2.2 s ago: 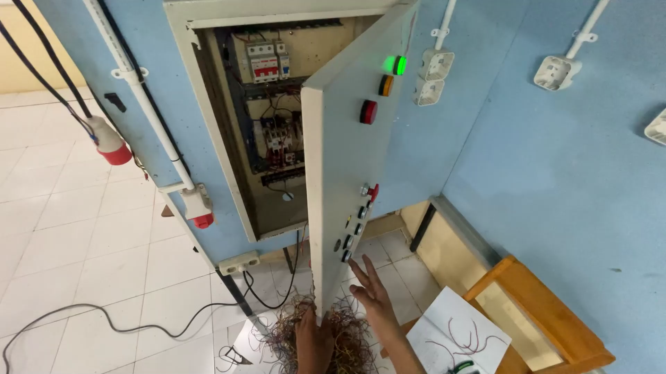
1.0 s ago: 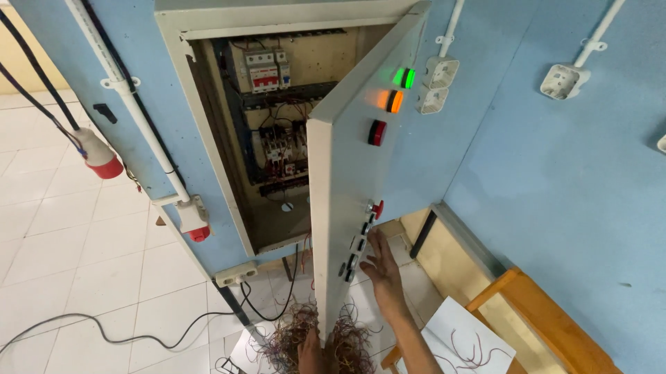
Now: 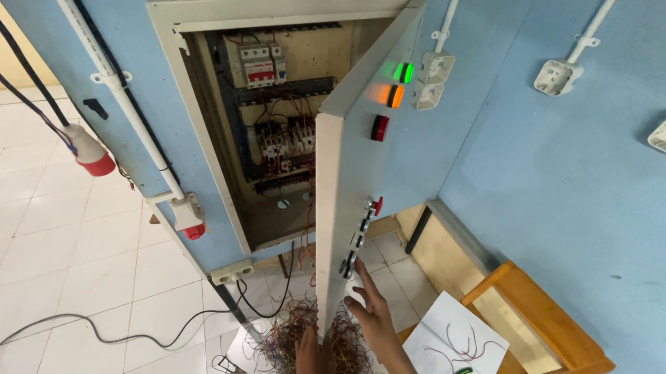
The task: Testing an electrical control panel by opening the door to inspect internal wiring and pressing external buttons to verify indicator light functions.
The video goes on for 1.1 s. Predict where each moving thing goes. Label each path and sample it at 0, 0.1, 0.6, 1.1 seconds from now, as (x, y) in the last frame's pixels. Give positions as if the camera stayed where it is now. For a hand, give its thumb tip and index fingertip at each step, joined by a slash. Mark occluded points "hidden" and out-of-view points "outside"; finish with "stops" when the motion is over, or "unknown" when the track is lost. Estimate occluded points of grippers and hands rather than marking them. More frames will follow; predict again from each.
right hand: (348, 295)/(361, 260) (346, 295)/(360, 260) (334, 302)/(357, 259) (341, 309)/(368, 272)

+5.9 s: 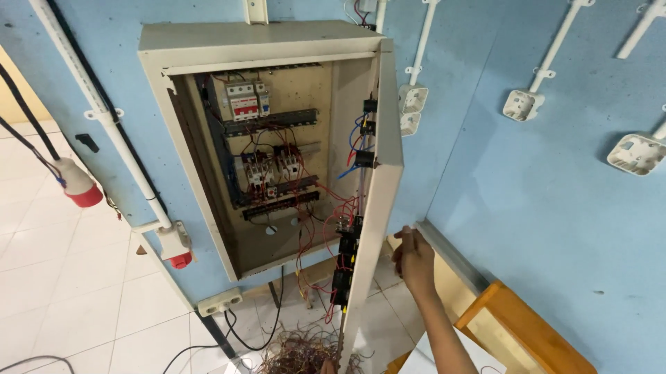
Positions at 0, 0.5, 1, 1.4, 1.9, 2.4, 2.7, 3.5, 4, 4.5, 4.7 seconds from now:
grey control panel door with lights and buttons: hidden hidden (363, 180) (351, 189) (346, 203) (353, 204) (312, 191) (279, 171) (282, 172) stops

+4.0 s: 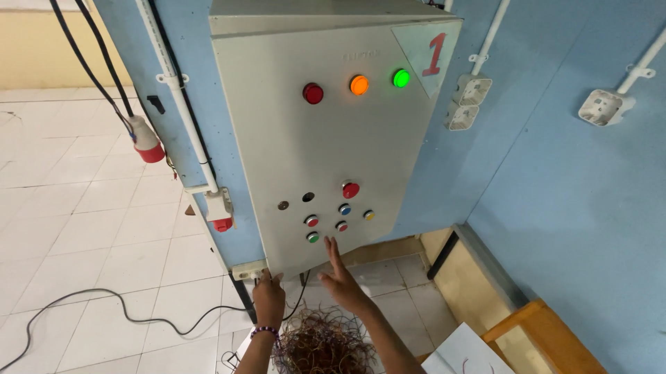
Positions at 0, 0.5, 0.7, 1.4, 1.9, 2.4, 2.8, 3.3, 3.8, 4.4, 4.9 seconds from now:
grey control panel door with lights and buttons: (331, 154) (333, 154) (334, 155) (334, 154) (336, 153) (339, 155) (342, 153) (342, 157) (343, 158) stops
right hand: (319, 275)/(334, 234) (306, 266)/(322, 225) (304, 265)/(320, 224) (300, 280)/(316, 238) (304, 274)/(323, 235) (326, 244)/(352, 212) (331, 240)/(353, 212) (300, 274)/(322, 239) (301, 274)/(323, 241) (327, 244)/(355, 214) (318, 251)/(339, 218)

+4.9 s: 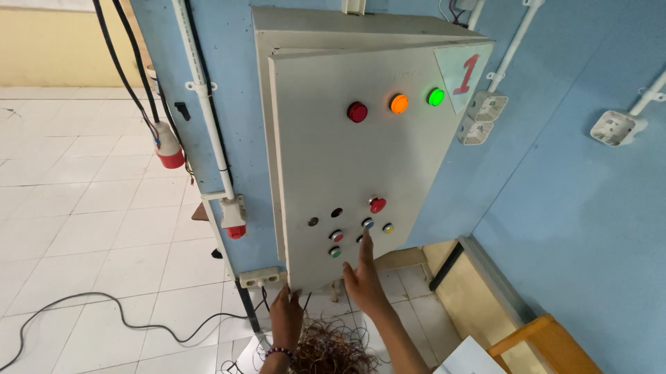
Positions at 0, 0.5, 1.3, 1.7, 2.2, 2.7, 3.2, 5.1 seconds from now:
right hand: (343, 263)/(363, 230) (317, 280)/(339, 243) (316, 295)/(341, 257) (328, 284)/(353, 251) (346, 253)/(373, 224) (391, 249)/(419, 227) (410, 196)/(457, 182) (373, 277)/(363, 304)

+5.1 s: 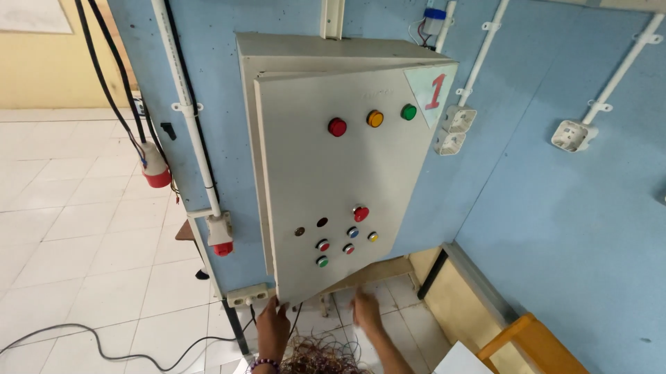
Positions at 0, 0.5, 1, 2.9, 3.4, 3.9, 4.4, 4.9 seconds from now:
grey control panel door with lights and buttons: (348, 181) (345, 183) (361, 198) (508, 210) (511, 212) (515, 204) (516, 203) (528, 207)
left hand: (285, 307)/(283, 295) (280, 311)/(280, 300) (325, 359)/(318, 343) unknown

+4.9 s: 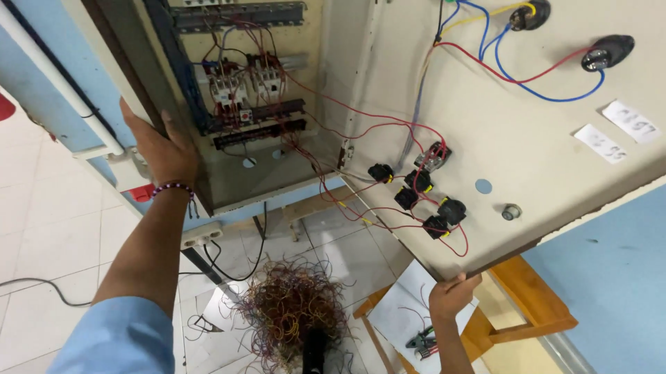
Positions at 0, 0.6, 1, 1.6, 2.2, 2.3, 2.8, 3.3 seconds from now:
grey control panel door with lights and buttons: (505, 114) (501, 119) (508, 118) (499, 122) (511, 128) (511, 127) (498, 124) (497, 124)
right hand: (465, 272)/(466, 272) (466, 273)/(467, 272) (466, 274)/(474, 269) (460, 280)/(471, 281) (454, 286)/(465, 280) stops

